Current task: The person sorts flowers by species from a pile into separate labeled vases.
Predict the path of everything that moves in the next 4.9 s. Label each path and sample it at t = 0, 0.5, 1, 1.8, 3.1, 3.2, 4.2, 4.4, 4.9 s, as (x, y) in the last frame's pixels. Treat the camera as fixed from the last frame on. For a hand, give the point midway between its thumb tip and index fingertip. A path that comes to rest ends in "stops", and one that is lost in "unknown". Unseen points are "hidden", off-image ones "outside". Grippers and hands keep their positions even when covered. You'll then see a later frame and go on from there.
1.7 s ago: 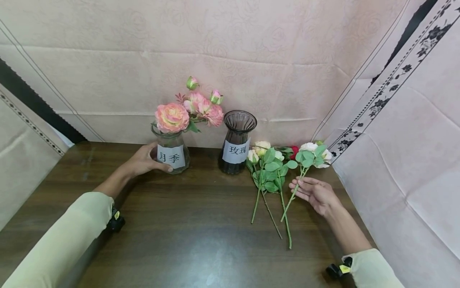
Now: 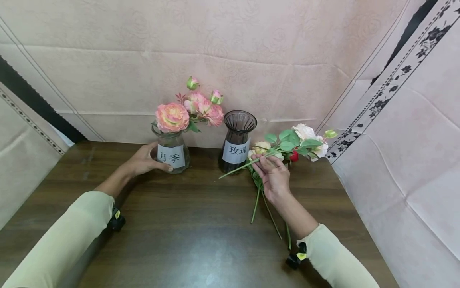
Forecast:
pale pink multi-bloom rose spray: (286, 148) (284, 145) (280, 139) (267, 127) (245, 107) (236, 104) (201, 111) (196, 108) (196, 108)
right hand: (261, 156) (253, 146) (246, 139) (226, 125) (202, 116) (195, 117) (176, 132) (181, 140) (189, 166)

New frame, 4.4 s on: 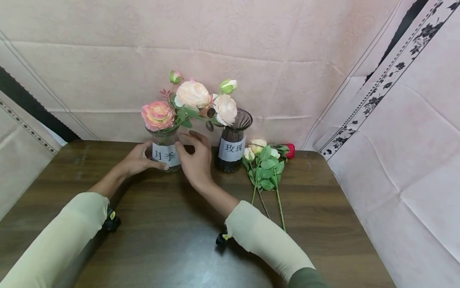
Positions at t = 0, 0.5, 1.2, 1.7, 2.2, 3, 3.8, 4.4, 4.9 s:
left hand: (166, 155) (164, 155) (160, 156) (154, 151) (137, 144) (197, 163) (215, 156) (225, 154) (227, 150)
right hand: (176, 139) (184, 165) (217, 173) (249, 170) (274, 172) (285, 182) (275, 196) (276, 197) (279, 198)

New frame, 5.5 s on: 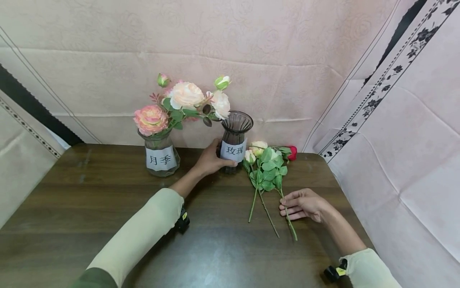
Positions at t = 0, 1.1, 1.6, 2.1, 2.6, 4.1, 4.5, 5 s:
greenish white rose: (278, 183) (273, 175) (268, 169) (273, 157) (278, 148) (295, 132) (299, 120) (302, 111)
red rose: (289, 152) (300, 150) (294, 148) (281, 147) (279, 145) hidden hidden (303, 163)
right hand: (279, 203) (265, 189) (261, 182) (266, 174) (271, 167) (275, 146) (274, 132) (277, 118)

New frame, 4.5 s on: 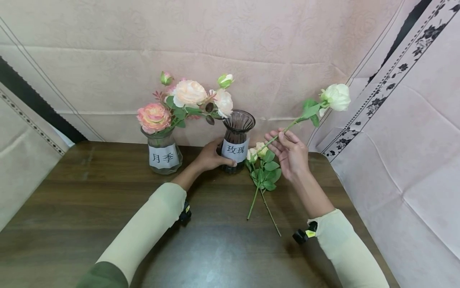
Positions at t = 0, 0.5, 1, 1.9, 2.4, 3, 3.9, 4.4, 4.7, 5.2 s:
greenish white rose: (302, 118) (306, 110) (317, 106) (293, 99) (281, 102) (253, 113) stops
right hand: (277, 131) (279, 117) (286, 106) (259, 110) (253, 119) (256, 134) (272, 164) (259, 191) (252, 193) (250, 191)

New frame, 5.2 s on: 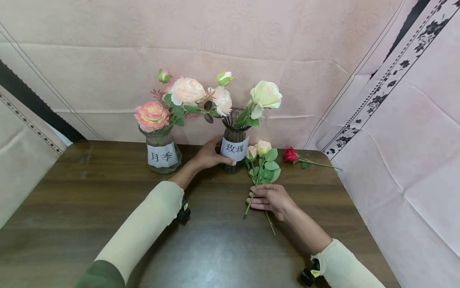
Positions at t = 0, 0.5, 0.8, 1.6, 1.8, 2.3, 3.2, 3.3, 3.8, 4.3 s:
cream peach rose with leafy stem: (260, 170) (263, 169) (269, 166) (295, 147) (298, 145) (310, 134) (308, 109) (305, 107) (294, 100) (289, 95)
right hand: (250, 190) (251, 183) (251, 180) (269, 152) (273, 146) (282, 132) (272, 112) (268, 111) (254, 114) (250, 116)

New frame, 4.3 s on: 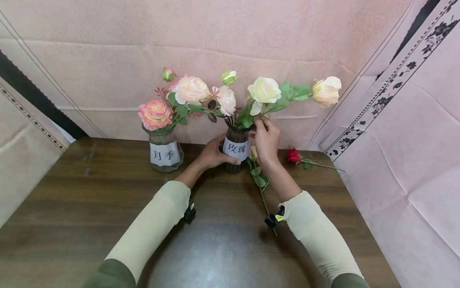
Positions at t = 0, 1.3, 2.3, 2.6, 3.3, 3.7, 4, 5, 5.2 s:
cream peach rose with leafy stem: (295, 95) (282, 98) stops
small peach rosebud on thin stem: (260, 187) (260, 187) (260, 187) (260, 187) (260, 187) (260, 187) (260, 188) (263, 183) (265, 178)
right hand: (253, 115) (270, 119) (265, 126) (269, 138) (273, 169) (267, 195) (260, 201) (259, 192) (259, 188)

